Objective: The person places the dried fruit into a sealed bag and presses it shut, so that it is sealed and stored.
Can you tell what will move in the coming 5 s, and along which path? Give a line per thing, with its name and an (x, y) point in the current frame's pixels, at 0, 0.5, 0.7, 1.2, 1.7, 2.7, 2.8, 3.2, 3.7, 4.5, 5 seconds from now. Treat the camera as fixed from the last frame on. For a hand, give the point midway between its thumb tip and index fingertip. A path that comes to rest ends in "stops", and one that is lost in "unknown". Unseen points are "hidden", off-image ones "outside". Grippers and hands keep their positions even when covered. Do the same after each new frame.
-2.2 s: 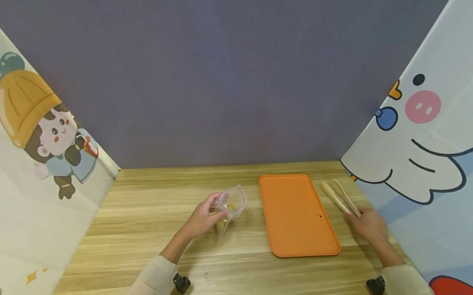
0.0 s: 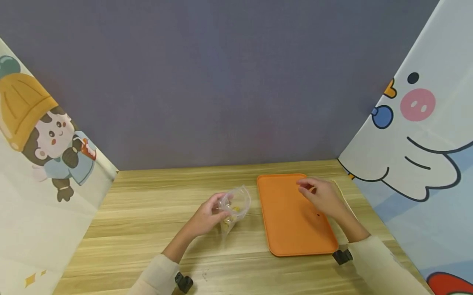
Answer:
clear zip bag of dried fruit: (234, 210) (239, 213) (240, 215) (242, 216) (242, 220) (247, 201) (246, 201) (245, 200) (246, 200) (243, 197) (237, 195)
left hand: (232, 206) (237, 209) (239, 210) (240, 210) (240, 212) (231, 200) (231, 200) (230, 196) (232, 196) (228, 190) (223, 182)
right hand: (300, 187) (272, 187) (263, 189) (257, 194) (257, 199) (261, 188) (262, 187) (262, 186) (262, 184) (267, 186) (265, 187)

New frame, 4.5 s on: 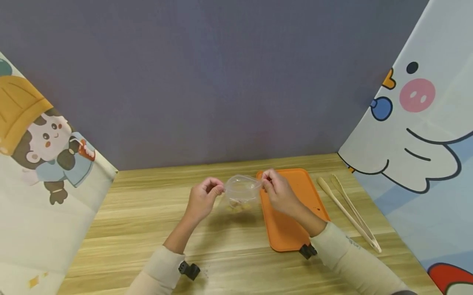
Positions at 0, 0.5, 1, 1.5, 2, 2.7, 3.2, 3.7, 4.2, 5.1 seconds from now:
clear zip bag of dried fruit: (241, 194) (235, 193) (234, 190) (235, 191) (234, 192) (226, 189) (230, 195) (229, 196) (237, 194) (238, 184)
left hand: (225, 188) (220, 179) (217, 177) (215, 175) (209, 175) (213, 178) (214, 178) (212, 178) (214, 179) (229, 204)
right hand: (264, 182) (263, 184) (251, 208) (247, 212) (256, 216) (257, 195) (252, 179) (250, 181) (252, 176) (256, 163)

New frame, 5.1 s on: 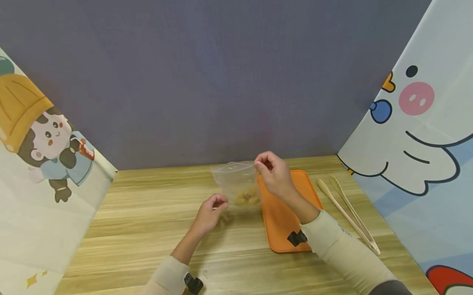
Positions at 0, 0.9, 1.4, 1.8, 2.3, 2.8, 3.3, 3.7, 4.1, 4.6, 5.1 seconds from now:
clear zip bag of dried fruit: (239, 185) (239, 185) (240, 192) (239, 194) (231, 198) (239, 199) (239, 201) (238, 197) (235, 198) (240, 199) (240, 201)
left hand: (229, 205) (226, 199) (219, 180) (220, 181) (221, 182) (221, 187) (221, 187) (222, 184) (223, 183) (224, 188) (225, 189)
right hand: (257, 164) (260, 165) (257, 170) (257, 174) (251, 187) (253, 183) stops

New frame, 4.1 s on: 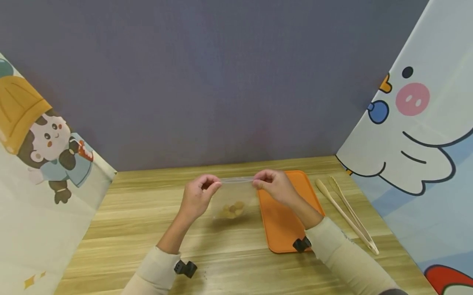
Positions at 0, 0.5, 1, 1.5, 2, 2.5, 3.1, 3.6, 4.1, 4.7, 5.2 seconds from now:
clear zip bag of dried fruit: (234, 199) (238, 200) (239, 202) (235, 203) (239, 203) (238, 205) (239, 205) (241, 205) (242, 207) (241, 207) (239, 202)
left hand: (222, 184) (223, 189) (224, 189) (223, 189) (230, 192) (232, 192) (235, 192) (237, 192) (241, 193) (239, 192) (227, 189)
right hand: (255, 183) (256, 183) (254, 184) (251, 187) (253, 186) (248, 190) (248, 190) (246, 191) (244, 192) (242, 191) (248, 187)

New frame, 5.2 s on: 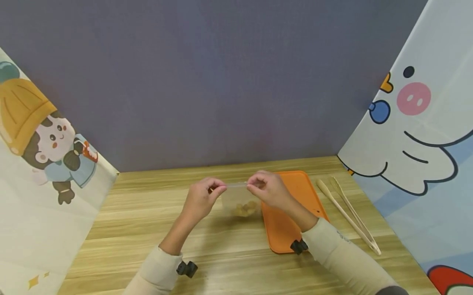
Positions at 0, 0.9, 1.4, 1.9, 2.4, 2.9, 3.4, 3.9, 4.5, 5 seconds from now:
clear zip bag of dried fruit: (240, 202) (237, 206) (236, 204) (238, 203) (238, 204) (238, 211) (234, 227) (233, 213) stops
left hand: (228, 189) (233, 191) (225, 188) (224, 186) (222, 188) (220, 198) (215, 211) (215, 195) (218, 186) (218, 190)
right hand: (249, 187) (236, 192) (256, 191) (260, 188) (264, 189) (262, 194) (255, 205) (251, 193) (248, 184) (250, 191)

